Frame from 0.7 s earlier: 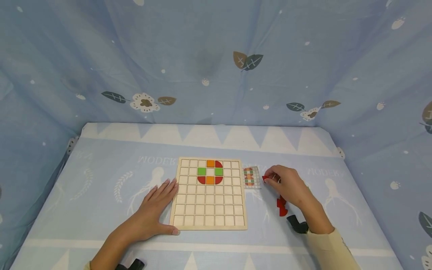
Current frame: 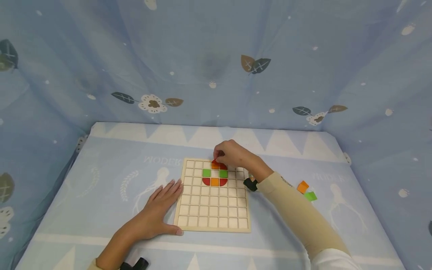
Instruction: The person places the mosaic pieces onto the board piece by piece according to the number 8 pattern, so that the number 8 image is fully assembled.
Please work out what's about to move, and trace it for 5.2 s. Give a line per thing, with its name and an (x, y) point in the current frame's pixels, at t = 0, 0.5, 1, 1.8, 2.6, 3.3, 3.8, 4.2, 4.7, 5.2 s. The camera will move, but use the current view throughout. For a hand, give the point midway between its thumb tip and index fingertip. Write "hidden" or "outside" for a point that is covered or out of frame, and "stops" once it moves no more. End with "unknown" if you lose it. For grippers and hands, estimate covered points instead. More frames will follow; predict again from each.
red quarter-circle tile: (215, 162) (207, 165) stops
orange square tile: (302, 187) (302, 187) (302, 187) hidden (303, 186) (302, 187) (301, 187) (296, 188) (273, 189) (239, 193)
right hand: (214, 161) (204, 163) (204, 165) (251, 164) (300, 188) (302, 192) (303, 191) (299, 188) (277, 190) (241, 192)

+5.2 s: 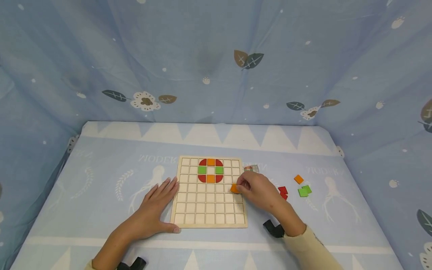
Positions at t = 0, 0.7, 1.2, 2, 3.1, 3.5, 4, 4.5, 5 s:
orange square tile: (235, 189) (212, 187) stops
right hand: (236, 188) (211, 184) (209, 186) (226, 189) (281, 208) (283, 213) (282, 209) stops

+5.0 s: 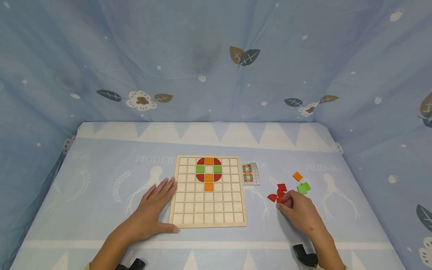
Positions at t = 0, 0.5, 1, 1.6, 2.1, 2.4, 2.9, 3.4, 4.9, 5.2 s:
red quarter-circle tile: (280, 201) (271, 196) (240, 189) (220, 185) stops
right hand: (279, 205) (271, 200) (242, 191) (221, 185) (216, 186) (216, 187) (233, 190) (270, 183) (303, 195) (305, 195)

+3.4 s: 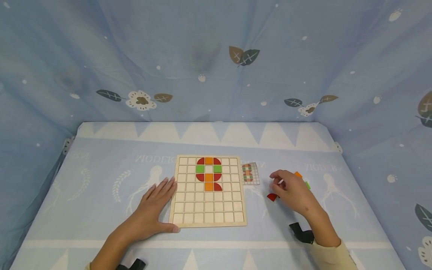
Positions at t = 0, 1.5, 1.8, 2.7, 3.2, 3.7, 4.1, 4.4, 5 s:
green square tile: hidden (304, 190) (302, 192) (237, 187) (219, 194) stops
right hand: (269, 183) (303, 194) (304, 195) (238, 187) (218, 193) (217, 196) (232, 193) (259, 189) (279, 195)

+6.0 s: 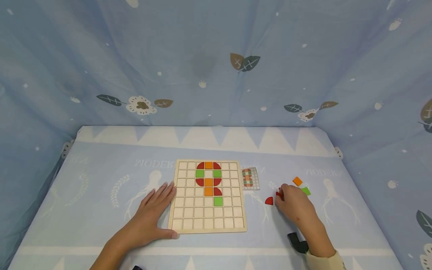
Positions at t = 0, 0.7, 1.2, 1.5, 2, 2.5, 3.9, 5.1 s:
red quarter-circle tile: (278, 194) (285, 196) (257, 195) (234, 202) (216, 211) stops
right hand: (278, 200) (286, 199) (257, 196) (233, 204) (215, 211) (215, 214) (293, 188) (298, 187)

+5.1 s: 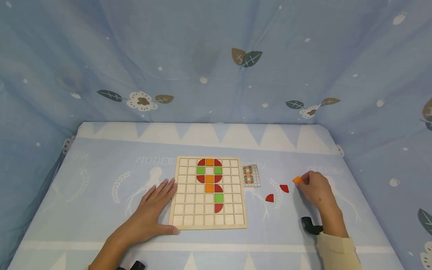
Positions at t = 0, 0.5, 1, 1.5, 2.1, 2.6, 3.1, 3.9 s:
orange square tile: (297, 180) (290, 180) (240, 188) (211, 204) (209, 209) stops
right hand: (299, 185) (293, 181) (242, 189) (211, 203) (209, 206) (216, 205) (259, 195) (299, 192)

